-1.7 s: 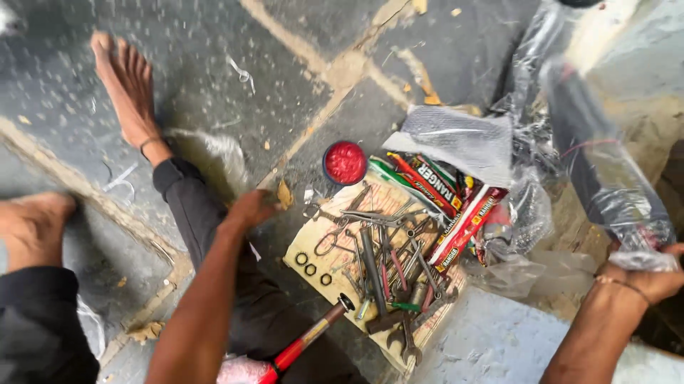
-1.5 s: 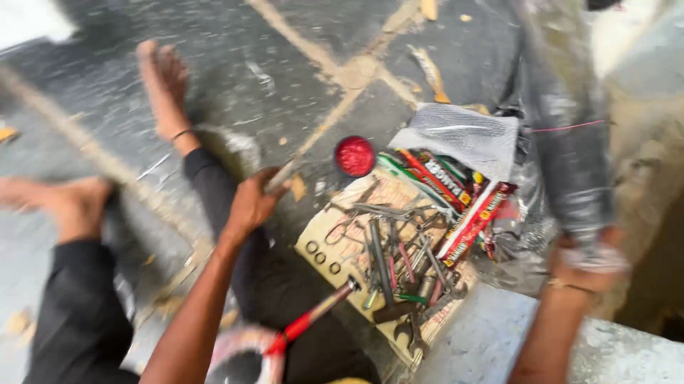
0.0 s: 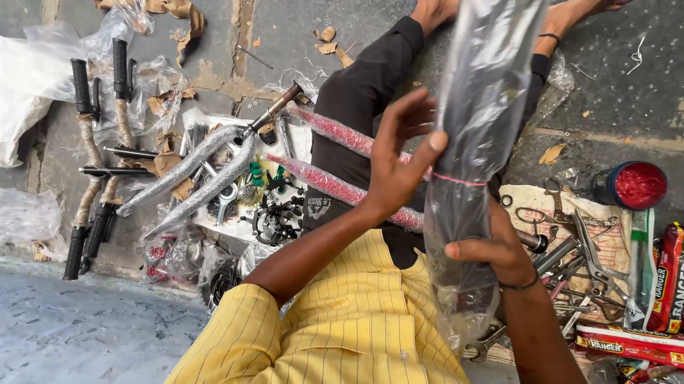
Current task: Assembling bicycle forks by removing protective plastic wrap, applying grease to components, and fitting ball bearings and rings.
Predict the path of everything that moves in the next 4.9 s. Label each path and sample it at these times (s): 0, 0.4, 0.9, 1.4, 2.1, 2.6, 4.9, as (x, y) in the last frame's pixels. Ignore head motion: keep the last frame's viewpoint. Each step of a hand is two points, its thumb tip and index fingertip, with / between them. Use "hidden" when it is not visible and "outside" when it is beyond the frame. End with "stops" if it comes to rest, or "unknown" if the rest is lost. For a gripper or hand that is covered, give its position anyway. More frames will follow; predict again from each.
pair of black mudguards with red reflectors: (476, 149) (468, 110) (442, 171) (412, 200) (325, 133) (331, 125) hidden
long clear plastic bag: (476, 155) (470, 116) (439, 165) (409, 195) (351, 149) (366, 150) (264, 307)
thin pink rubber band: (457, 180) (486, 141) (421, 124) hidden hidden hidden hidden
left hand: (425, 135)/(424, 97) (467, 174)/(484, 149) (385, 115)/(394, 109) (265, 63)/(264, 36) (265, 76)/(295, 68) (274, 75)/(293, 72) (244, 268)/(246, 257)
right hand: (446, 249)/(445, 177) (442, 196)/(514, 139) (447, 256)/(484, 185) (451, 298)/(453, 219) (475, 211)/(477, 200) (417, 237)/(464, 180) unknown

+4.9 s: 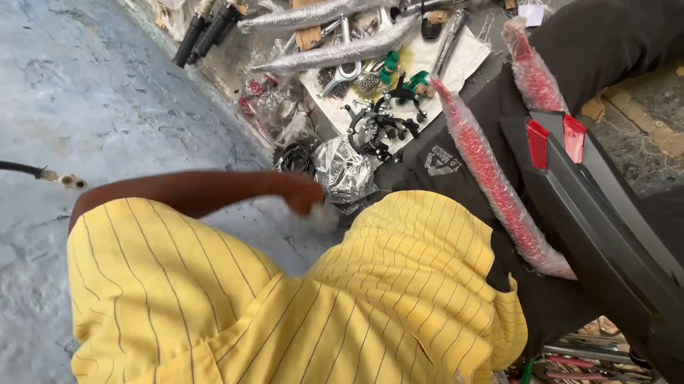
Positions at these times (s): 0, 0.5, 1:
left hand: (320, 173)/(326, 164) (336, 245)/(346, 234) (469, 200)/(573, 86)

